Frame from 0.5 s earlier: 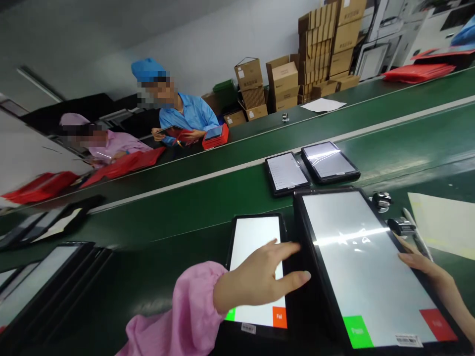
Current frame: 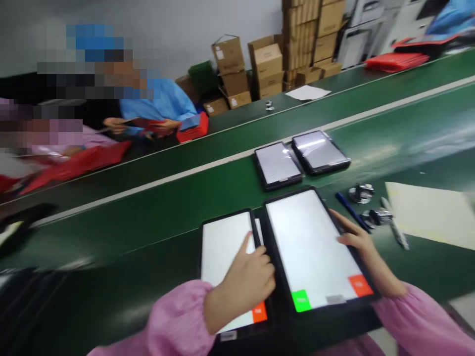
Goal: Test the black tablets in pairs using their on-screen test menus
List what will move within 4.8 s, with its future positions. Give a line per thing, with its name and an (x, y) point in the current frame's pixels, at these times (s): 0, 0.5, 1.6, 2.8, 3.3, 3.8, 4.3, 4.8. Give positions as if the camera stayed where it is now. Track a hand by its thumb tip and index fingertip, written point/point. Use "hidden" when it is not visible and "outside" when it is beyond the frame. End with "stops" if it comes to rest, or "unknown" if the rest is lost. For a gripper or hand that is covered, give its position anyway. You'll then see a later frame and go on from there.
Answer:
black tablet: (315, 249) (290, 247) stops
black tablet: (232, 269) (217, 269) (230, 267) (225, 272) stops
clear protective film: hidden hidden hidden (269, 270) (271, 209) (272, 183) (272, 187) (274, 193)
left hand: (266, 268)/(264, 286) (180, 232)/(185, 224) (210, 221)/(209, 221) unknown
right hand: (333, 233)/(318, 209) (382, 219)/(378, 208) (284, 187)/(283, 189) (350, 317)/(324, 310) (283, 190)/(286, 193) (292, 171)/(295, 172) (289, 177)/(295, 175) (294, 186)/(297, 183)

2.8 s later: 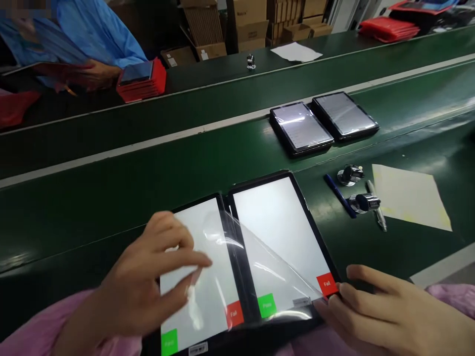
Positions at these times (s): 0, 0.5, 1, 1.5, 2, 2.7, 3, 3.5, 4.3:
clear protective film: (256, 272) (259, 196) (261, 164) (261, 168) (265, 177) hidden hidden hidden hidden
right hand: (359, 332)/(320, 315) (276, 173)/(278, 176) (287, 149)/(291, 150) (284, 157)/(292, 154) (291, 168)/(296, 165) (293, 314)/(278, 317) (279, 315)/(271, 308) (227, 353)/(239, 350) (220, 221)/(219, 222)

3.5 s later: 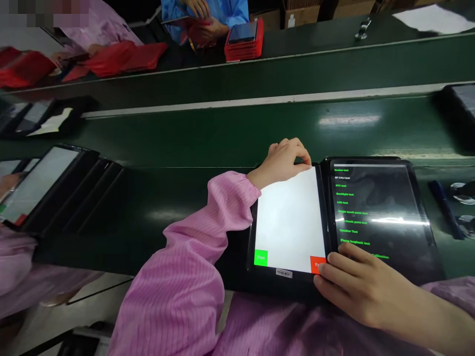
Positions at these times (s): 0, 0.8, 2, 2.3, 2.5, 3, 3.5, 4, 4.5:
clear protective film: hidden (289, 146) (287, 230) (270, 253) (276, 268) (285, 273) (286, 239) hidden hidden
left hand: (307, 166)/(307, 169) (272, 134)/(267, 136) (270, 294)/(268, 250) (266, 287)/(267, 275) (278, 315)/(276, 321) (282, 337)/(284, 342) (291, 264)/(291, 247) (243, 280)/(254, 264) (257, 261)/(262, 237)
right hand: (328, 276)/(320, 283) (366, 172)/(362, 172) (295, 189)/(308, 206) unknown

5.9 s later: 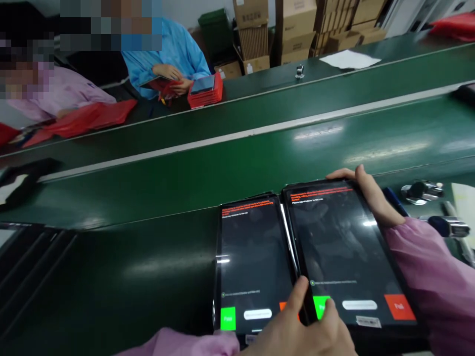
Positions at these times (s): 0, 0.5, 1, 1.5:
black tablet: (343, 257) (352, 252) stops
left hand: (322, 323)/(321, 330) (350, 314)/(338, 329) (286, 329)/(268, 341) (226, 344)/(224, 325)
right hand: (357, 162)/(326, 181) (363, 158)/(329, 185) (389, 162)/(351, 176) (380, 342)/(339, 339)

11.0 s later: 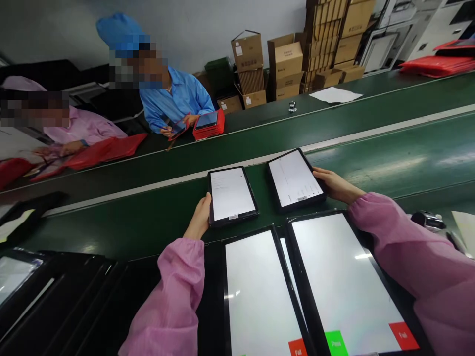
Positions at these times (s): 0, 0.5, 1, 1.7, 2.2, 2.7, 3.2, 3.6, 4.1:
black tablet: (295, 179) (313, 182) stops
black tablet: (231, 194) (282, 184) stops
black tablet: (260, 297) (263, 294) (262, 290) (266, 313) stops
clear protective film: hidden hidden hidden hidden hidden (368, 337) (347, 330) (342, 280) (352, 276)
left hand: (208, 190)/(214, 192) (202, 240)/(224, 228) (223, 230)/(235, 226) (212, 236)/(236, 231) outside outside (277, 335)/(301, 350) (307, 233)/(308, 234) (293, 227)/(293, 225)
right hand: (302, 162)/(299, 166) (289, 216)/(306, 230) (289, 220)/(287, 224) (289, 220)/(286, 225) (357, 213)/(346, 210) outside outside (426, 351)/outside (378, 328)/(384, 344)

